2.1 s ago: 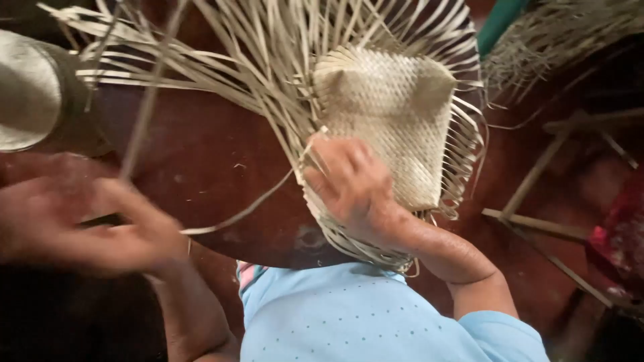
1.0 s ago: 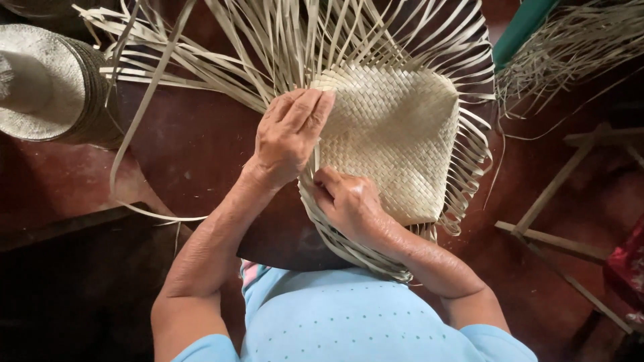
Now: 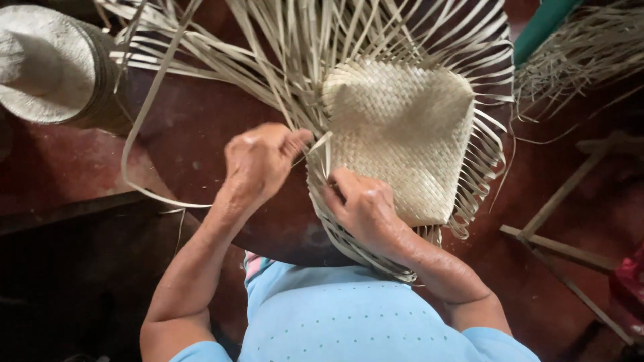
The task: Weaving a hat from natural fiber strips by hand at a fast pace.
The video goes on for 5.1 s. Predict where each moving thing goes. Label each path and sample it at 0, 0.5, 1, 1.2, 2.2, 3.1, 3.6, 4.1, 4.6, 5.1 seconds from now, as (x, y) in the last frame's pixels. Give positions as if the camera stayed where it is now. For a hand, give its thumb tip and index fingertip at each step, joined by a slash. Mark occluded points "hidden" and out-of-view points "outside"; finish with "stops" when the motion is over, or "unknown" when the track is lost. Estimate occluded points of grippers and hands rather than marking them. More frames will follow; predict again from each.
left hand: (311, 134)/(281, 154) (308, 147)/(300, 156) (314, 160)/(314, 168) (315, 164)/(311, 176) (310, 156)/(317, 157) (321, 155)/(322, 162) (321, 155)/(322, 162) (318, 149)/(321, 153) (328, 160)/(324, 156) (322, 150)/(317, 164)
right hand: (323, 191)/(332, 186) (335, 191)/(335, 193) (354, 178)/(353, 187) (338, 180)/(340, 193) (310, 144)/(297, 144) (321, 181)/(322, 178) (335, 167)/(352, 174) (341, 183)/(333, 175) (322, 166)/(310, 139) (313, 130)/(314, 134)

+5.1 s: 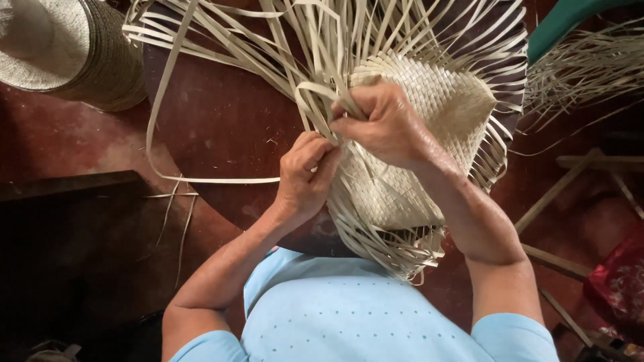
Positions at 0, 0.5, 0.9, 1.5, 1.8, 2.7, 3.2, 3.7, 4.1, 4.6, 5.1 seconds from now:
left hand: (342, 145)/(335, 158) (346, 141)/(339, 153) (339, 143)/(333, 159) (349, 151)/(341, 155) (351, 148)/(329, 163) (351, 140)/(347, 146) (353, 142)/(352, 141) (359, 144)/(360, 143) (358, 146)/(359, 143) (356, 144)/(356, 143) (345, 137)/(339, 154)
right hand: (333, 123)/(334, 128) (359, 185)/(362, 190) (363, 169)/(386, 170) (359, 142)/(347, 140) (351, 135)/(357, 146) (377, 189)/(380, 191) (364, 150)/(367, 169) (353, 167)/(380, 176) (373, 162)/(384, 158) (368, 142)/(357, 149) (362, 132)/(375, 144)

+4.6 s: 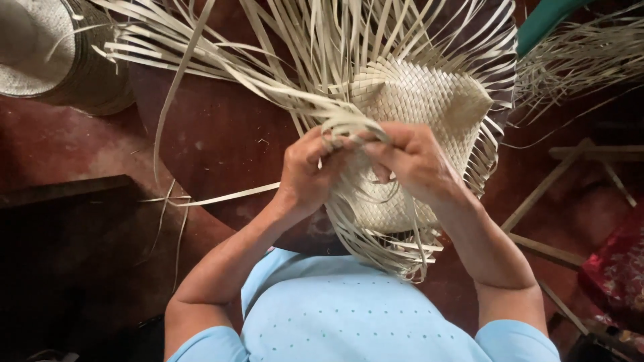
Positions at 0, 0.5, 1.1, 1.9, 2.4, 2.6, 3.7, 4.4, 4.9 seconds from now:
left hand: (354, 147)/(353, 146) (342, 140)/(336, 157) (348, 141)/(335, 160) (349, 138)/(339, 153) (304, 86)/(306, 94) (210, 13)/(216, 6) (356, 141)/(340, 127) (331, 123)/(326, 136) (255, 182)/(265, 168)
right hand: (365, 144)/(355, 152) (359, 134)/(373, 146) (341, 122)/(356, 132) (352, 225)/(339, 196) (377, 191)/(377, 204) (368, 191)/(377, 206) (357, 163)/(350, 143) (344, 158)/(342, 150) (341, 156)/(340, 153)

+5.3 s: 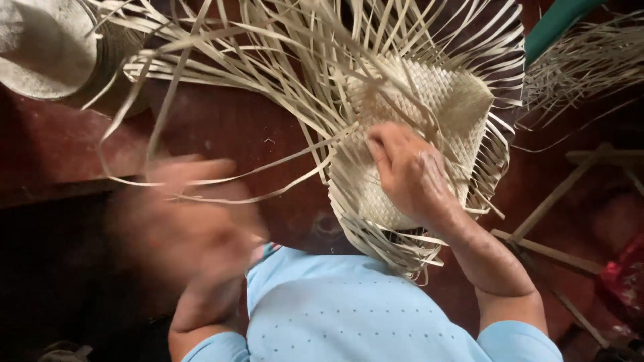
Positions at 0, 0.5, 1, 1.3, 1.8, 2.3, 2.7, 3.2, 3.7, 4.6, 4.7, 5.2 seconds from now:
left hand: (210, 171)/(242, 209) (330, 150)/(322, 151) (332, 152)/(328, 156) (329, 152)/(329, 155) (336, 153)/(332, 155) (336, 146)/(335, 153) (336, 144)/(335, 146) (341, 145)/(341, 144) (339, 147)/(336, 147) (336, 140)/(330, 157) (342, 142)/(334, 157) (348, 139)/(342, 155)
right hand: (371, 145)/(374, 142) (354, 177)/(367, 180) (331, 142)/(329, 142) (331, 131)/(329, 143) (326, 124)/(321, 135) (341, 175)/(345, 176) (364, 171)/(363, 170) (353, 167)/(355, 167) (356, 139)/(339, 138) (353, 169)/(357, 171) (351, 170)/(353, 172) (365, 164)/(367, 169)

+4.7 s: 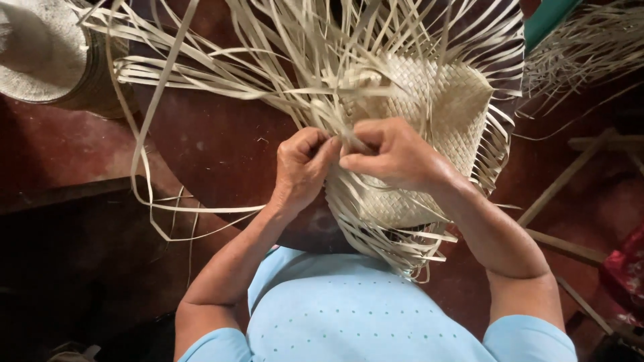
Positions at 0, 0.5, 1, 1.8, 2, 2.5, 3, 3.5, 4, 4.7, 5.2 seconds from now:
left hand: (336, 138)/(329, 154) (342, 136)/(336, 153) (340, 134)/(336, 147) (344, 137)/(333, 153) (342, 137)/(328, 156) (346, 131)/(339, 146) (345, 131)/(342, 142) (348, 133)/(348, 146) (348, 124)/(343, 137) (353, 131)/(351, 127) (347, 133)/(351, 130)
right hand: (346, 169)/(349, 170) (361, 161)/(364, 166) (365, 150)/(349, 150) (334, 119)/(341, 130) (344, 126)/(355, 133) (378, 160)/(378, 155) (364, 152)/(363, 161) (347, 138)/(343, 125) (341, 123)/(353, 130) (404, 186)/(439, 126) (362, 178)/(379, 176)

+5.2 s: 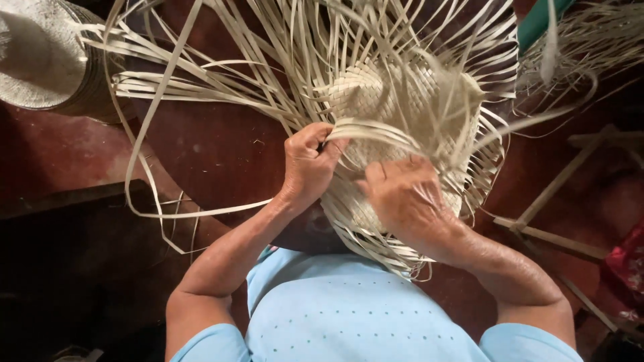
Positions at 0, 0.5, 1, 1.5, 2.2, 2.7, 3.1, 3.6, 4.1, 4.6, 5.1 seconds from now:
partly woven straw hat with loose fiber strips: (401, 143) (400, 148) (401, 145) (402, 146) (402, 149) (405, 148) (406, 148) (407, 147) (404, 143) (411, 144) (418, 134)
left hand: (342, 138)/(346, 135) (240, 29)/(260, 33) (242, 113)/(239, 129) (351, 131)/(342, 120) (348, 130)/(332, 124) (346, 108)/(338, 126) (314, 166)/(317, 148) outside (305, 150)/(293, 138) (312, 135)/(301, 142) (331, 136)/(326, 149)
right hand: (358, 183)/(375, 180) (368, 184)/(378, 189) (366, 180)/(382, 174) (364, 175)/(363, 176) (345, 145)/(337, 126) (334, 163)/(327, 159) (333, 155)/(324, 147) (342, 148)/(333, 144) (352, 168)/(365, 171) (354, 176)/(358, 174) (359, 168)/(366, 168)

